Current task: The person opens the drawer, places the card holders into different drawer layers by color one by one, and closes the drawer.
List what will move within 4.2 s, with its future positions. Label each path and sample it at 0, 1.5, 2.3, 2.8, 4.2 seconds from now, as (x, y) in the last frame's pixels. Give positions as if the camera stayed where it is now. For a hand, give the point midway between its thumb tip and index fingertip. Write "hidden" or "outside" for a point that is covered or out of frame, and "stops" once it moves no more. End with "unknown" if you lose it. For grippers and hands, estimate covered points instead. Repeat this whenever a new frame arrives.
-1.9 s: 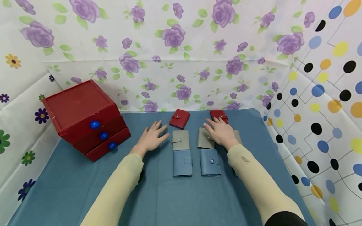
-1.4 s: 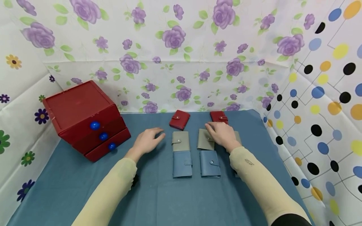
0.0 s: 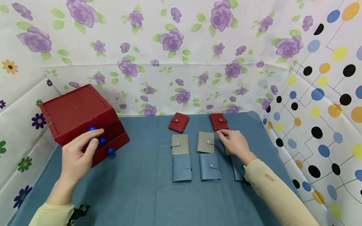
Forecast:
red three-drawer cabinet: (84, 123) (84, 123) (85, 124) (89, 125) (121, 118)
red drawer with blue knob: (89, 129) (89, 129) (90, 130) (92, 133) (117, 132)
left hand: (101, 134) (48, 125) (56, 122) (55, 124) (94, 110)
right hand: (214, 131) (218, 132) (214, 135) (212, 136) (179, 141)

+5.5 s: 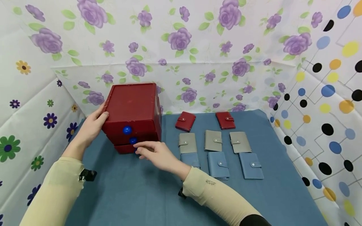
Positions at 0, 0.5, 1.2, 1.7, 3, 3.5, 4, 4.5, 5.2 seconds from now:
right hand: (136, 148) (134, 141) (132, 136) (132, 133) (128, 130) (128, 128) (128, 129) (127, 134) (127, 138)

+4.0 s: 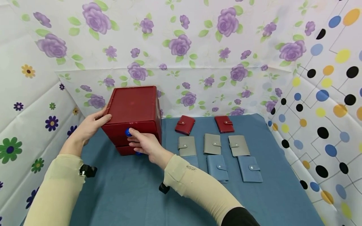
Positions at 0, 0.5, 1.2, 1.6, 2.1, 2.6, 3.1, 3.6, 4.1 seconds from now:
red drawer with blue knob: (130, 129) (129, 132) (128, 133) (128, 134) (128, 136) stops
right hand: (129, 132) (128, 136) (128, 140) (127, 144) (127, 147) (127, 149) stops

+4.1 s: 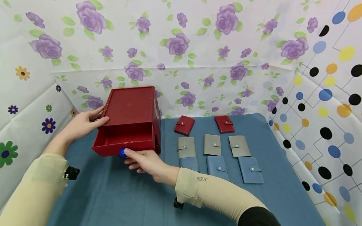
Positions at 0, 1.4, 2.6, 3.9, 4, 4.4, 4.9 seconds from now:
right hand: (125, 154) (125, 155) (123, 155) (185, 132) (188, 129) (191, 125) (185, 123)

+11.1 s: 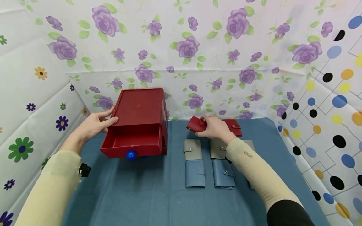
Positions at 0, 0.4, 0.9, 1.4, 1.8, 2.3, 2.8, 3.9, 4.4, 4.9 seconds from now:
red card holder: (197, 125) (194, 124) (190, 125) (186, 123) (182, 119) (168, 118) (145, 123) (125, 135) (124, 137) (123, 137)
right hand: (196, 126) (193, 126) (189, 127) (185, 124) (181, 121) (166, 120) (146, 124) (126, 134) (124, 136) (122, 136)

